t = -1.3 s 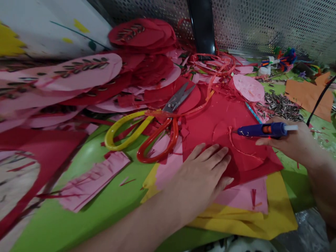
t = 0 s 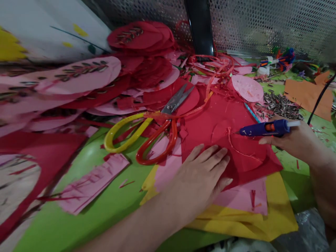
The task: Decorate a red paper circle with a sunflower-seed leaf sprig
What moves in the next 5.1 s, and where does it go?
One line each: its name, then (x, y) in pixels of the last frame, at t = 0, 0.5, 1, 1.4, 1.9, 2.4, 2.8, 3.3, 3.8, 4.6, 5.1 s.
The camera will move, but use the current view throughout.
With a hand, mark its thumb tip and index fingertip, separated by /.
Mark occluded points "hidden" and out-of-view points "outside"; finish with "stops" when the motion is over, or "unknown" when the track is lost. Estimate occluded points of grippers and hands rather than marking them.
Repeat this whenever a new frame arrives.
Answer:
blue hot glue gun: (268, 129) (297, 100) (278, 103) (269, 105) (270, 102) (265, 103) (266, 104) (269, 104) stops
left hand: (229, 177)/(230, 160) (227, 174)/(228, 158) (228, 168)/(225, 153) (228, 167)/(225, 153) (228, 167)/(225, 153) (228, 168)/(224, 152) (229, 170)/(226, 154) (228, 171)/(229, 165) (185, 126)/(191, 126) (160, 108)/(164, 102) (176, 116)/(175, 108)
right hand: (259, 141)/(266, 133) (282, 106)/(293, 97) (270, 107)/(275, 99) (264, 111)/(265, 101) (265, 108)/(271, 99) (261, 111)/(267, 99) (260, 113)/(275, 85) (266, 112)/(285, 82) (322, 89)/(317, 88) (300, 93)/(298, 91) (300, 93)/(297, 99)

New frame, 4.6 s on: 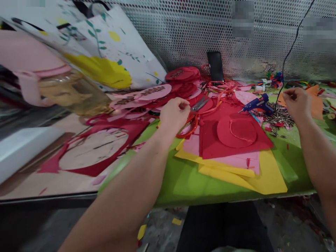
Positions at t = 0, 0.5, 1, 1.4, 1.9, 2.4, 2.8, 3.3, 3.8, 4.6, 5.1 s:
long red paper cord: (211, 111) (211, 111) (203, 103) (202, 103) (206, 108) stops
striped sunflower seed: hidden hidden hidden hidden hidden hidden hidden hidden hidden (233, 130) (224, 126)
left hand: (187, 107)/(189, 105) (195, 115)/(194, 111) (191, 109)/(192, 111) (189, 109)/(191, 106) (191, 103)/(191, 107) (191, 103)/(191, 112) (195, 106)/(194, 110) (223, 133)/(223, 136) (227, 148)/(228, 150) (230, 131)/(231, 132) (220, 127)/(221, 130)
right hand: (283, 96)/(282, 94) (281, 94)/(281, 100) (282, 92)/(283, 102) (282, 93)/(282, 95) (287, 93)/(285, 91) (282, 102)/(279, 101) (276, 115)/(273, 113) (274, 123)/(272, 123) (258, 118)/(255, 120) (239, 130)/(235, 133) (241, 129)/(238, 128)

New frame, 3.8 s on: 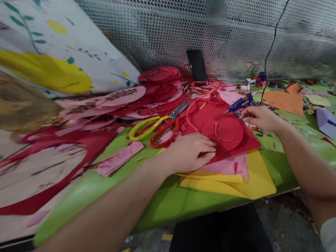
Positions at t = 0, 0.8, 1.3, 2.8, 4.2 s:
red paper circle with stem: (223, 134) (223, 139) (222, 141) (222, 141) (221, 136)
striped sunflower seed: hidden (217, 133) (209, 129) (212, 130) (213, 128)
left hand: (213, 153)/(215, 156) (215, 135)/(217, 136) (205, 131)/(206, 134) (205, 135)/(209, 135) (201, 132)/(211, 129)
right hand: (244, 119)/(241, 120) (225, 133)/(220, 137) (227, 132)/(225, 131) (229, 135)/(229, 137) (256, 116)/(255, 117)

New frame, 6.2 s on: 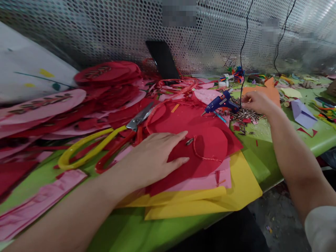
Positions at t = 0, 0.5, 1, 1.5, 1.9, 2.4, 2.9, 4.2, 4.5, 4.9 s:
striped sunflower seed: hidden hidden hidden hidden (214, 128) (202, 136) (197, 138) (199, 142) stops
left hand: (186, 157)/(185, 135) (187, 157)/(185, 135) (188, 159)/(187, 135) (188, 158)/(188, 135) (189, 159)/(189, 135) (190, 159)/(191, 136) (192, 160)/(192, 143) (192, 160)/(192, 145) stops
right hand: (243, 106)/(241, 104) (243, 113)/(242, 113) (245, 112)/(244, 114) (227, 117)/(218, 114) (214, 125)/(216, 123) (205, 136)/(210, 133) (200, 139)/(201, 139) (204, 144)/(202, 146) (205, 147)/(204, 147) (203, 140)/(204, 144)

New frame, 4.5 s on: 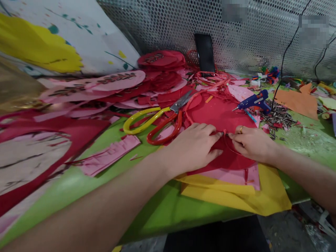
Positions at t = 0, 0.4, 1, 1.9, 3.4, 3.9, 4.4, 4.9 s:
blue hot glue gun: (254, 100) (254, 100) (254, 100) (254, 100) (254, 123) (250, 123) stops
left hand: (221, 151)/(220, 137) (221, 150)/(220, 137) (221, 150)/(220, 138) (214, 139)/(216, 137) (232, 176)/(231, 160) stops
right hand: (234, 141)/(230, 141) (232, 135)/(231, 138) (230, 134)/(233, 139) (256, 109)/(262, 115) (261, 130)/(253, 127) (258, 130)/(254, 128) (257, 130)/(266, 131) (256, 130)/(261, 131)

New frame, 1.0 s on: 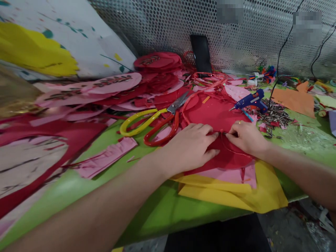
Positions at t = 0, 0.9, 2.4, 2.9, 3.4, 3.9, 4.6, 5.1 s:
blue hot glue gun: (250, 100) (250, 100) (249, 121) (246, 122) (244, 122) stops
striped sunflower seed: (225, 134) (223, 126) stops
left hand: (218, 150)/(217, 137) (210, 139)/(213, 137) (229, 175)/(228, 160) (228, 175)/(228, 161) (229, 174)/(229, 160) (230, 173)/(228, 158) stops
right hand: (227, 134)/(230, 138) (253, 108)/(258, 114) (257, 129)/(249, 126) (254, 129)/(250, 127) (253, 129)/(262, 130) (252, 129)/(258, 130) (251, 131)/(263, 129) (251, 131)/(259, 132)

